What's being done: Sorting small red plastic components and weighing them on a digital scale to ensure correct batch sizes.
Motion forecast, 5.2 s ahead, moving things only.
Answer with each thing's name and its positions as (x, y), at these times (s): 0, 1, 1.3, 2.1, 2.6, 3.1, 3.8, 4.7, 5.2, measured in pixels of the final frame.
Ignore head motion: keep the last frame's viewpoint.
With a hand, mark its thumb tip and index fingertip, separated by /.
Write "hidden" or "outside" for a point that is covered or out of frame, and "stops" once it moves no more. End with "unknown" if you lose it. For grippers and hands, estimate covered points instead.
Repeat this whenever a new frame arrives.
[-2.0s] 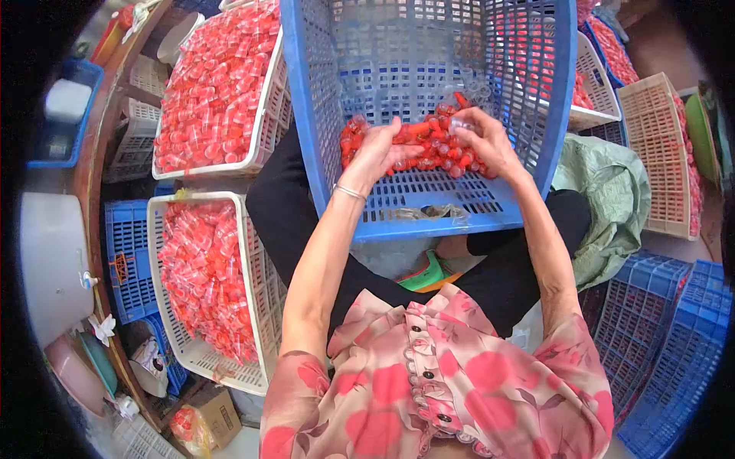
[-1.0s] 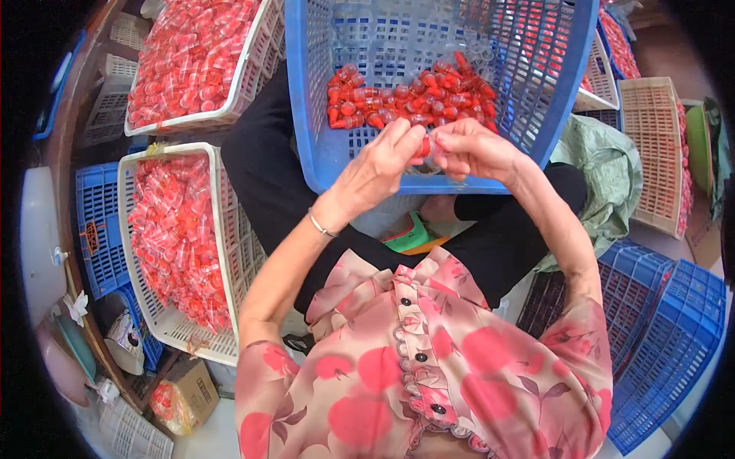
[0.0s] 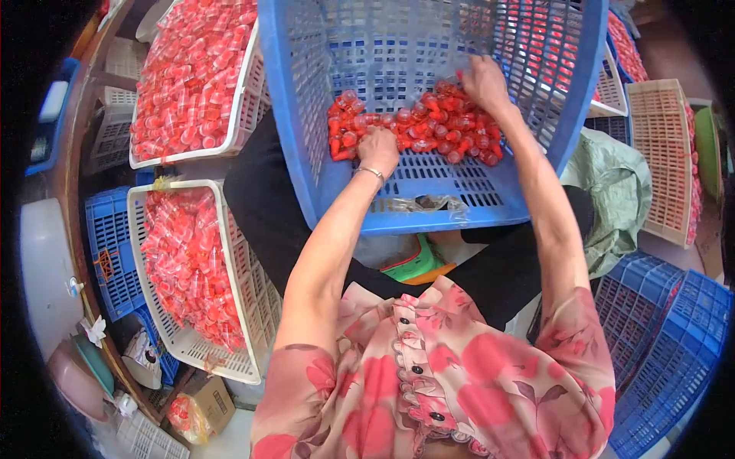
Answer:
red plastic piece: hidden (434, 131) (427, 168) (428, 179) (259, 245) hidden hidden hidden hidden
clear plastic cap: hidden (456, 123) (441, 161) (442, 174) (266, 227) hidden hidden hidden hidden
red plastic piece: hidden hidden hidden hidden hidden hidden (418, 134) (215, 271) hidden
clear plastic cap: hidden hidden hidden hidden hidden hidden (446, 127) (213, 250) hidden
left hand: (386, 153)/(384, 143) (429, 138)/(436, 148) (434, 175)/(435, 173) (428, 191)/(424, 190) (274, 253)/(239, 237) (389, 130)/(394, 118) (394, 126)/(415, 137) (232, 263)/(212, 255) (392, 128)/(388, 124)
right hand: (466, 74)/(466, 62) (462, 126)/(453, 111) (445, 162)/(434, 144) (445, 185)/(430, 163) (406, 117)/(409, 98) (423, 95)/(427, 85) (448, 137)/(442, 117) (417, 95)/(421, 80) (427, 84)/(423, 71)

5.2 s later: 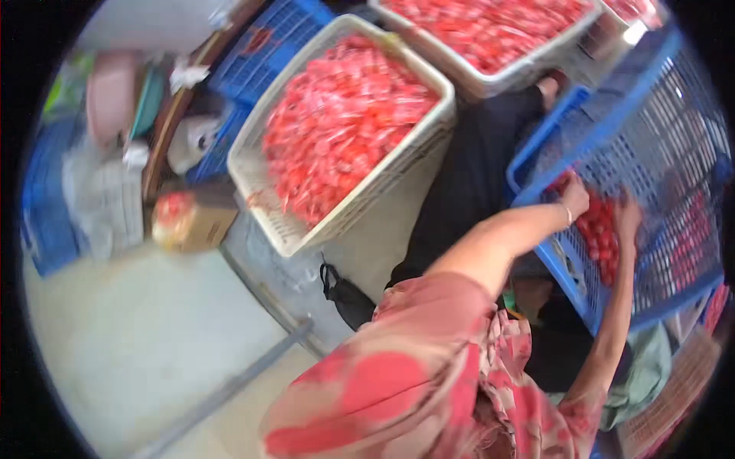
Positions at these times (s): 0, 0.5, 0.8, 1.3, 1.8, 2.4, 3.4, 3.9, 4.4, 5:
red plastic piece: hidden hidden hidden (600, 224) (601, 251) (560, 237) hidden hidden hidden hidden
clear plastic cap: hidden (613, 238) (609, 236) (619, 239) (619, 251) (571, 247) hidden hidden hidden hidden
red plastic piece: hidden hidden hidden hidden hidden hidden hidden (611, 212) (606, 241) (586, 248)
clear plastic cap: hidden hidden hidden hidden hidden hidden hidden (640, 245) (649, 258) (593, 255)
left hand: (573, 194)/(571, 189) (550, 185)/(547, 175) (573, 199)/(573, 187) (602, 202)/(606, 220) (603, 233)/(598, 258) (554, 235)/(561, 224) (602, 211)/(610, 202) (609, 208)/(602, 215) (605, 225)/(600, 241) (581, 250)/(599, 240)
right hand: (616, 194)/(620, 183) (624, 234)/(620, 220) (622, 239)/(617, 224) (627, 244)/(627, 231) (616, 260)/(621, 242) (573, 250)/(577, 233) (615, 234)/(617, 233) (636, 251)/(641, 240) (638, 268)/(647, 248) (597, 259)/(594, 247)

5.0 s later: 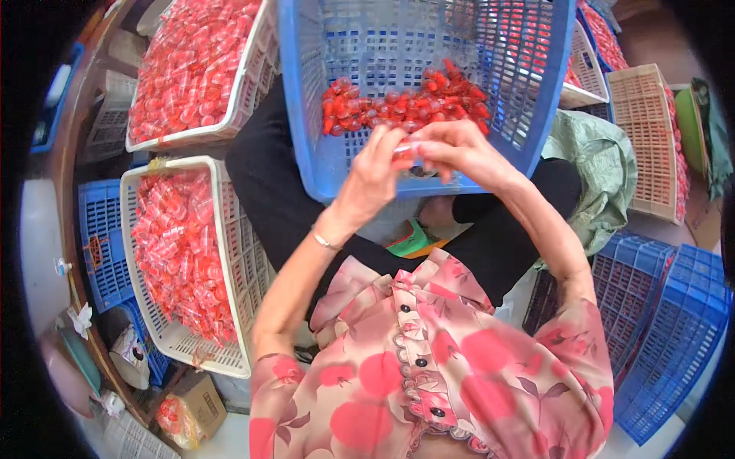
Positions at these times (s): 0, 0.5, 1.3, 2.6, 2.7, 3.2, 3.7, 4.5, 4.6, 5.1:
red plastic piece: hidden hidden hidden (407, 135) (409, 138) (410, 156) (302, 183) hidden hidden hidden
clear plastic cap: hidden hidden hidden (436, 108) (427, 113) (425, 148) (317, 170) hidden hidden hidden
red plastic piece: hidden hidden hidden hidden hidden hidden hidden hidden (403, 107) (414, 131)
clear plastic cap: hidden hidden hidden hidden hidden hidden hidden (452, 120) (457, 106) (435, 124)
left hand: (400, 160)/(402, 135) (200, 255)/(185, 250) (411, 121)/(413, 108) (397, 143)/(407, 138) (399, 143)/(411, 143) (418, 167)/(417, 159) (301, 200)/(289, 183) (388, 119)/(390, 103) (400, 116)/(395, 101) (422, 129)/(429, 135)
right hand: (421, 149)/(411, 142) (455, 61)/(461, 53) (428, 91)/(441, 87) (446, 111)/(441, 92) (436, 118)/(435, 98) (426, 150)/(423, 142) (413, 116)/(408, 118) (459, 115)/(456, 120) (464, 104)/(460, 104) (442, 121)/(434, 109)

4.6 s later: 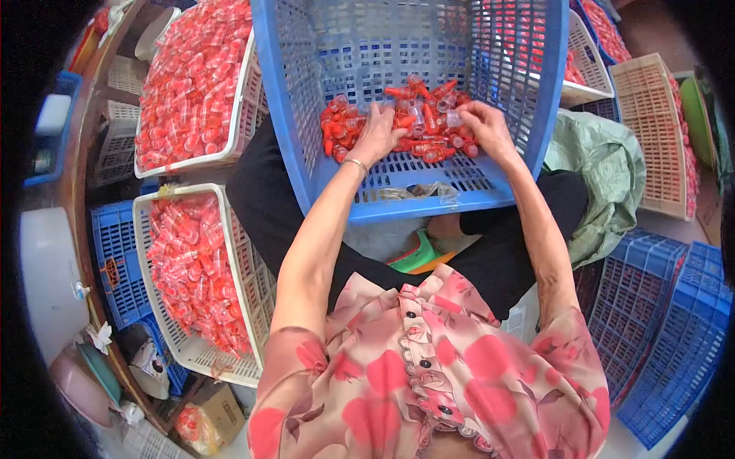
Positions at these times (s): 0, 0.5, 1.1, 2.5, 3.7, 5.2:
red plastic piece: (402, 122) (410, 151) (372, 202) hidden hidden hidden
clear plastic cap: (455, 118) (429, 145) (384, 198) hidden hidden hidden
red plastic piece: hidden hidden hidden (405, 110) (321, 180) hidden
clear plastic cap: hidden hidden hidden (446, 94) (334, 170) hidden
left hand: (399, 131)/(393, 116) (417, 150)/(426, 154) (357, 210)/(368, 185) (406, 98)/(412, 98) (318, 193)/(315, 169) (398, 136)/(413, 144)
right hand: (462, 116)/(458, 116) (436, 142)/(428, 129) (384, 173)/(385, 201) (452, 86)/(442, 83) (428, 108)/(421, 97) (434, 136)/(421, 115)

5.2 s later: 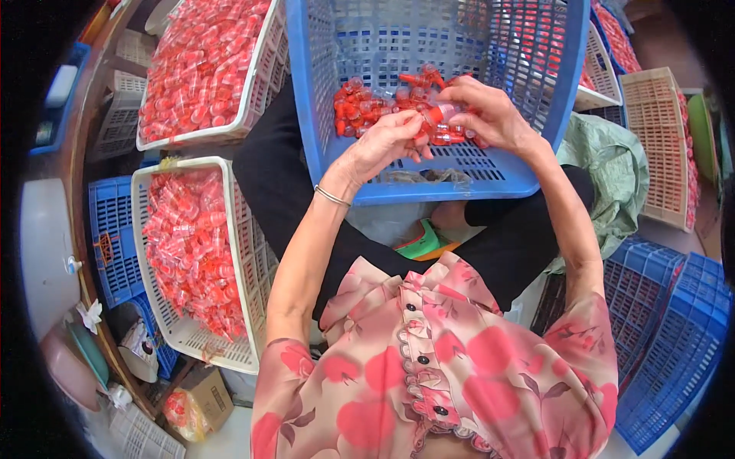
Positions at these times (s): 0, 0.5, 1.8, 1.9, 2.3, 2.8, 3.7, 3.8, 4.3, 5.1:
red plastic piece: (430, 119) (422, 144) hidden hidden hidden hidden hidden hidden hidden hidden
clear plastic cap: (449, 112) (433, 143) hidden hidden hidden hidden hidden hidden hidden hidden
red plastic piece: hidden hidden hidden (407, 114) (418, 122) (401, 161) hidden hidden hidden hidden
clear plastic cap: hidden hidden (462, 99) (448, 93) (435, 108) (411, 156) hidden hidden hidden hidden
red plastic piece: hidden hidden hidden hidden hidden hidden hidden hidden (425, 112) (283, 189)
clear plastic cap: hidden hidden hidden hidden hidden hidden hidden (464, 98) (447, 103) (295, 174)
left hand: (420, 117)/(432, 127) (426, 149)/(423, 135) (403, 124)/(399, 118) (407, 120)/(403, 116) (407, 115)/(424, 128) (404, 168)/(398, 143) (391, 119)/(393, 108) (390, 118)/(388, 108) (406, 97)/(430, 112) (290, 200)/(276, 186)
right hand: (455, 121)/(445, 99) (438, 142)/(432, 134) (464, 95)/(453, 91) (459, 86)/(450, 84) (447, 100)/(435, 95) (417, 153)/(410, 148) (446, 99)/(447, 89) (471, 95)/(470, 88) (451, 105)/(443, 91) (428, 124)/(425, 114)

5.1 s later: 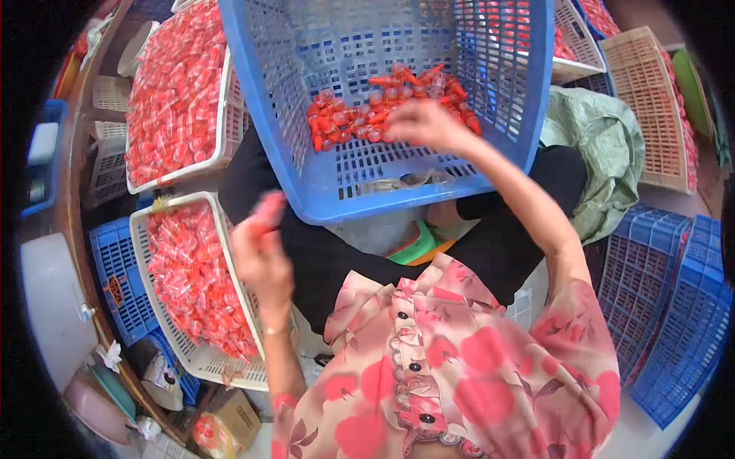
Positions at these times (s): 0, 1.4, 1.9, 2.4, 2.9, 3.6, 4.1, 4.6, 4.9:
red plastic piece: hidden (406, 141) (394, 151) (203, 263) hidden hidden hidden hidden hidden
clear plastic cap: hidden (416, 122) (404, 145) (203, 243) hidden hidden hidden hidden hidden
red plastic piece: hidden hidden hidden hidden hidden (426, 108) (410, 156) (275, 205) hidden
clear plastic cap: hidden hidden hidden hidden (450, 57) (454, 86) (422, 147) (288, 190) hidden
left hand: (271, 229)/(256, 219) (397, 134)/(409, 146) (380, 158)/(384, 139) (216, 245)/(197, 241) (435, 128)/(422, 122) (406, 103)/(424, 115) (416, 159)/(415, 156) (280, 218)/(262, 206) (197, 285)/(183, 289)
right hand: (399, 127)/(395, 116) (424, 116)/(412, 106) (409, 133)/(404, 148) (420, 82)/(424, 73) (443, 64)/(444, 50) (455, 92)/(449, 78) (427, 152)/(419, 139) (393, 133)/(397, 118) (421, 86)/(436, 66)

